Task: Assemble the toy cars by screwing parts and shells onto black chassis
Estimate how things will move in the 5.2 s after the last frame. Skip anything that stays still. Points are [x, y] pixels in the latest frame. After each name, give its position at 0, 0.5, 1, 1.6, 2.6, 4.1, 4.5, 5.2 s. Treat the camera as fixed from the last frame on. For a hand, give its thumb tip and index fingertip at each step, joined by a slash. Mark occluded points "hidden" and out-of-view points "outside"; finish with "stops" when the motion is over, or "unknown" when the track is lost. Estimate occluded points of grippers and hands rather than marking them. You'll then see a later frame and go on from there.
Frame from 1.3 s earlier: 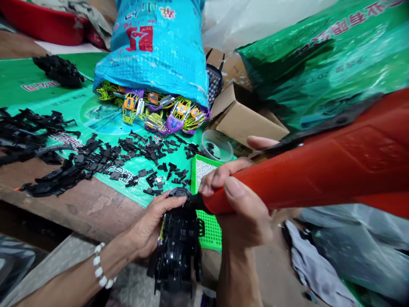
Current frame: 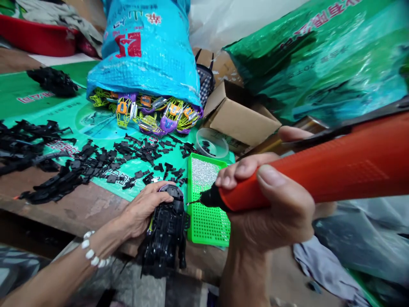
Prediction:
red electric screwdriver: [316, 173] [315, 142] [302, 137] hidden hidden [301, 145] [297, 145] [272, 151]
black toy car chassis with purple and yellow shell: [166, 232] [165, 223] [162, 229] [162, 229] [162, 229] [164, 220] [163, 219] [163, 224]
left hand: [177, 197]/[176, 185] [173, 190]/[181, 184] [185, 196]/[184, 196] [168, 180]/[162, 183] [168, 182]/[165, 183] [164, 199]/[166, 178] [167, 198]/[166, 178] [161, 186]/[167, 180]
right hand: [255, 165]/[281, 149] [239, 147]/[261, 134] [231, 146]/[255, 127] unknown

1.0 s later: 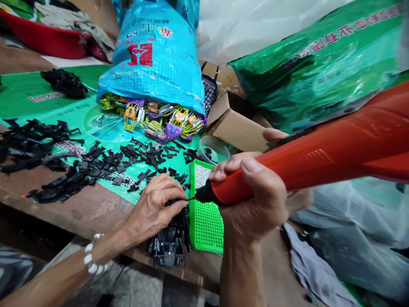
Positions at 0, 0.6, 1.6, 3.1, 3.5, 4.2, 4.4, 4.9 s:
red electric screwdriver: [310, 158] [309, 154] [322, 143] [310, 166] [306, 165] [283, 168] stops
black toy car chassis with purple and yellow shell: [171, 237] [171, 237] [171, 237] [168, 225] [167, 224] [167, 229] [166, 233] [159, 236]
left hand: [191, 202]/[190, 202] [176, 186]/[171, 189] [175, 188]/[173, 189] [168, 204]/[171, 183] [172, 203]/[170, 183] [166, 191]/[172, 185] [164, 191]/[174, 185] [167, 191]/[173, 201]
right hand: [243, 160]/[266, 144] [305, 136]/[332, 85] [273, 128]/[301, 105] [248, 157]/[272, 146] [246, 161]/[267, 145] [236, 163]/[256, 147] [234, 165]/[248, 154] [241, 163]/[258, 150]

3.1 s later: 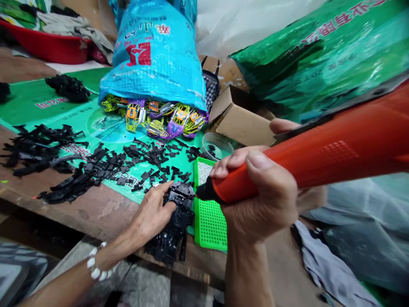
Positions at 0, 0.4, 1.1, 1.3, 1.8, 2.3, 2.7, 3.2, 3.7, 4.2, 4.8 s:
red electric screwdriver: [316, 158] [312, 157] [287, 161] [284, 162] [285, 162] [276, 167] [264, 167] [258, 166] [244, 166] [296, 177] [344, 185]
black toy car chassis with purple and yellow shell: [173, 223] [171, 223] [171, 227] [170, 231] [164, 234] [167, 236] [168, 237] [171, 239] [170, 238] [169, 241] hidden
left hand: [172, 203]/[174, 181] [175, 202]/[174, 182] [169, 190]/[175, 184] [167, 190]/[177, 184] [170, 189]/[176, 199] [168, 190]/[183, 198] [167, 189]/[182, 196] [166, 192]/[181, 197] [164, 199]/[170, 192] [170, 193]/[180, 195] unknown
right hand: [249, 151]/[275, 138] [248, 156]/[270, 138] [237, 158]/[258, 141] [235, 161]/[250, 148] [243, 158]/[259, 144] [238, 162]/[256, 145] [231, 164]/[246, 151] [225, 165]/[230, 166] [204, 166]/[222, 149] [253, 170]/[273, 149] unknown

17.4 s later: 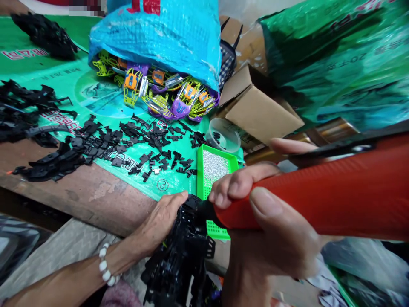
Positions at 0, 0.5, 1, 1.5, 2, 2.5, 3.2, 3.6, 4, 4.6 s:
red electric screwdriver: [332, 194] [383, 204] outside outside outside outside [390, 221] [404, 207] [396, 136] [328, 61]
black toy car chassis with purple and yellow shell: [181, 253] [178, 255] [179, 248] [180, 242] [179, 246] [177, 245] [182, 247] [183, 266] [149, 291] outside
left hand: [177, 205]/[187, 197] [186, 199]/[190, 201] [196, 201]/[199, 202] [197, 197]/[185, 213] [203, 212]/[196, 203] [200, 210]/[197, 198] [198, 206]/[200, 192] [199, 228]/[202, 204] [171, 240]/[177, 210] [146, 252]/[161, 238]

